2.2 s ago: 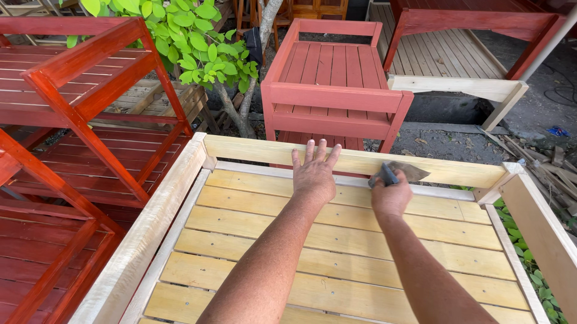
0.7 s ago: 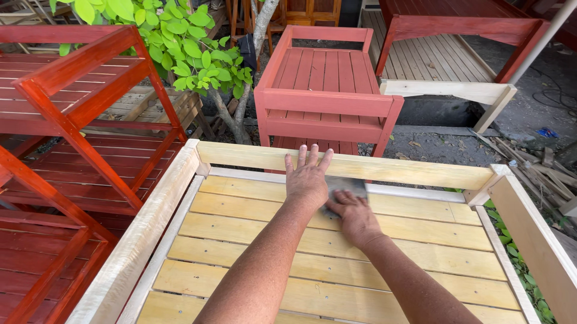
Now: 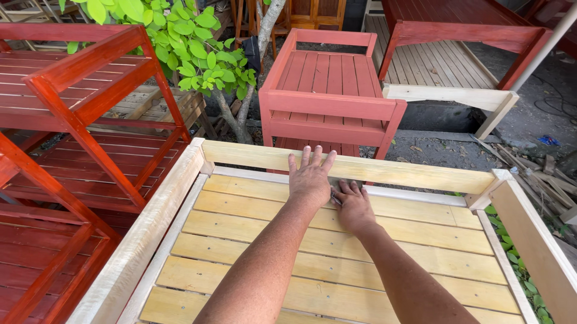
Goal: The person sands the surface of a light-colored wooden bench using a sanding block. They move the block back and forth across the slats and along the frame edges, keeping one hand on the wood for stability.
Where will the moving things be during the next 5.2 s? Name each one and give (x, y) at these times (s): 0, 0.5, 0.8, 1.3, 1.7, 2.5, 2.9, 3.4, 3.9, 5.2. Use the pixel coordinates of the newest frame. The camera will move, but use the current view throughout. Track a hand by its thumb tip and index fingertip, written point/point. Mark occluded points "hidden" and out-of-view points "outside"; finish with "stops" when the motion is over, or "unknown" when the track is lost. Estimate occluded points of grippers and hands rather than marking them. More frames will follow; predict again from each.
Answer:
folded gray sandpaper sheet: (343, 188) (363, 195) (332, 193) (240, 175) (285, 179) (252, 181) (262, 177) (252, 175) stops
left hand: (321, 185)/(335, 152) (333, 211)/(357, 174) (336, 218)/(333, 192) (252, 186)/(252, 174) (288, 189)/(297, 179) (255, 203)/(253, 193) (217, 170)/(218, 154) (213, 163)/(215, 152) (215, 164)/(219, 154) (213, 163)/(221, 155)
right hand: (337, 199)/(337, 188) (351, 214)/(349, 197) (356, 208)/(346, 191) (351, 196)/(350, 196) (346, 200)/(344, 199) (253, 208)/(255, 189) (247, 183)/(249, 168) (216, 180)/(223, 169) (218, 184)/(228, 173) (222, 197)/(227, 192)

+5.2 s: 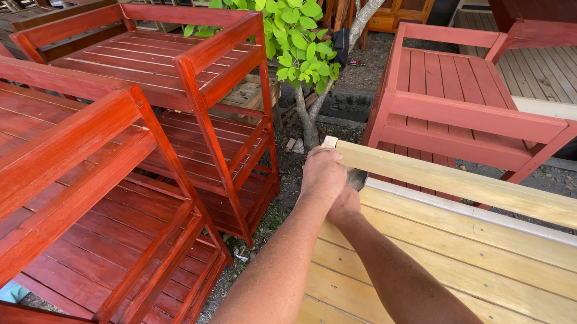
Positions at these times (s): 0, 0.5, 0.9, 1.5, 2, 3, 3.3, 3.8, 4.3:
folded gray sandpaper sheet: (355, 180) (354, 180) (360, 182) (338, 194) (333, 172) (333, 168) (339, 174) (338, 179) (339, 195)
left hand: (334, 165)/(340, 156) (331, 163)/(335, 156) (330, 157)/(334, 150) (318, 149)/(325, 145) (323, 138)/(333, 144) (335, 156)/(312, 146) (329, 151)/(314, 145) (314, 152)/(312, 147) (313, 155)/(314, 151)
right hand: (321, 197)/(324, 193) (319, 197)/(322, 193) (335, 184)/(340, 174) (335, 190)/(328, 189) (324, 170)/(314, 179) (325, 172)/(316, 179) (327, 169)/(319, 176) (330, 177)/(323, 176) (330, 196)/(322, 193)

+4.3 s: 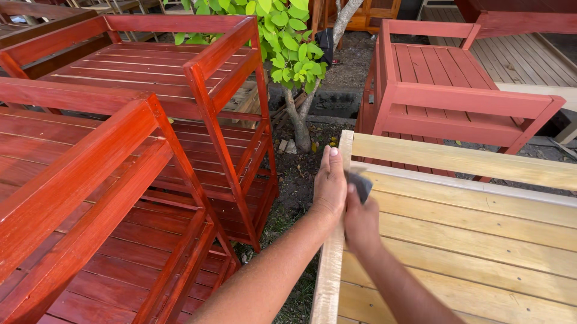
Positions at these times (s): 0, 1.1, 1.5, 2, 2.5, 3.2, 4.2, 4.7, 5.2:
folded gray sandpaper sheet: (357, 186) (348, 202) (334, 247) (325, 259) (323, 286) (338, 237) (346, 264) (347, 282) (346, 302)
left hand: (334, 150)/(328, 147) (314, 146)/(317, 146) (300, 148)/(303, 148) (299, 164)/(301, 159) (293, 162)/(300, 155) (308, 165)/(318, 158) (320, 163)/(330, 159) (323, 161)/(331, 157) (324, 160)/(333, 155)
right hand: (349, 188)/(339, 187) (340, 200)/(331, 202) (327, 249)/(319, 233) (318, 258)/(313, 241) (316, 285)/(313, 261) (328, 236)/(318, 235) (335, 263)/(321, 262) (333, 283)/(327, 276) (333, 306)/(330, 280)

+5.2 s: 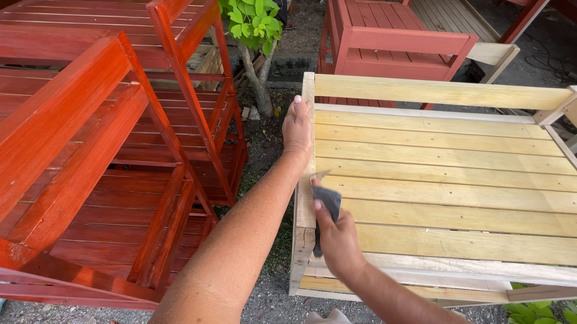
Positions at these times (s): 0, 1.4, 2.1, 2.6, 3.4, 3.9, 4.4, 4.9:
folded gray sandpaper sheet: (326, 203) (327, 211) (333, 218) (334, 212) (340, 239) (337, 212) (327, 188) (306, 203)
left hand: (296, 97)/(301, 97) (310, 148)/(303, 127) (308, 154)/(300, 131) (310, 153)/(303, 132) (314, 152)/(305, 131) (314, 154)/(306, 133) (309, 156)/(302, 126) (316, 110)/(303, 125)
right hand: (317, 206)/(311, 192) (317, 211)/(312, 198) (323, 214)/(315, 216) (323, 212)/(314, 218) (332, 240)/(317, 245) (328, 213)/(316, 227) (319, 213)/(305, 192) (320, 230)/(296, 213)

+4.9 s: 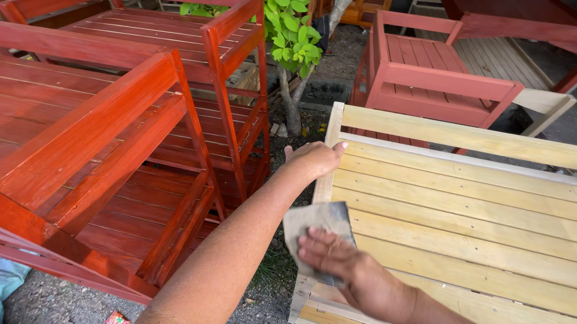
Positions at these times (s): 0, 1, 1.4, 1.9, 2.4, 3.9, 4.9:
folded gray sandpaper sheet: (317, 234) (334, 181) (330, 160) (327, 136) (329, 129) (339, 101) (336, 106)
left hand: (342, 142)/(328, 153) (346, 131)/(322, 135) (342, 138)/(319, 125) (335, 148)/(317, 133) (345, 151)/(324, 130) (346, 157)/(322, 132) (349, 143)/(332, 117)
right hand: (327, 264)/(305, 242) (330, 195)/(316, 191) (328, 203)/(318, 193) (332, 161)/(322, 149) (331, 148)/(320, 140) (327, 116)/(325, 103) (330, 120)/(325, 108)

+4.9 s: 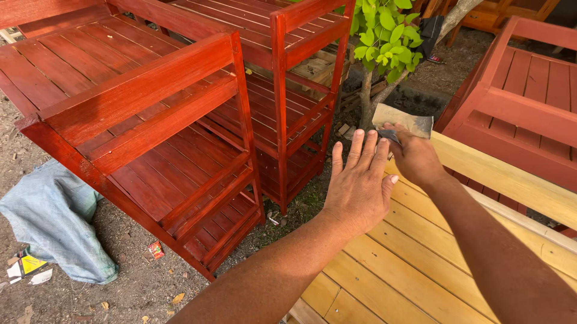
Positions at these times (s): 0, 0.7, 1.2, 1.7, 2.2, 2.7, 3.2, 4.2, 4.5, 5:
folded gray sandpaper sheet: (402, 125) (413, 115) (403, 120) (402, 122) (395, 131) (393, 133) (392, 132) (383, 144) (384, 143) (393, 157)
right hand: (390, 140)/(389, 125) (394, 124)/(398, 115) (389, 135)/(389, 125) (384, 136)/(387, 120) (385, 142)/(383, 126) (385, 147)/(390, 128) (383, 144)/(390, 126) (376, 165)/(376, 149) (360, 176)/(369, 159) (379, 164)/(382, 152)

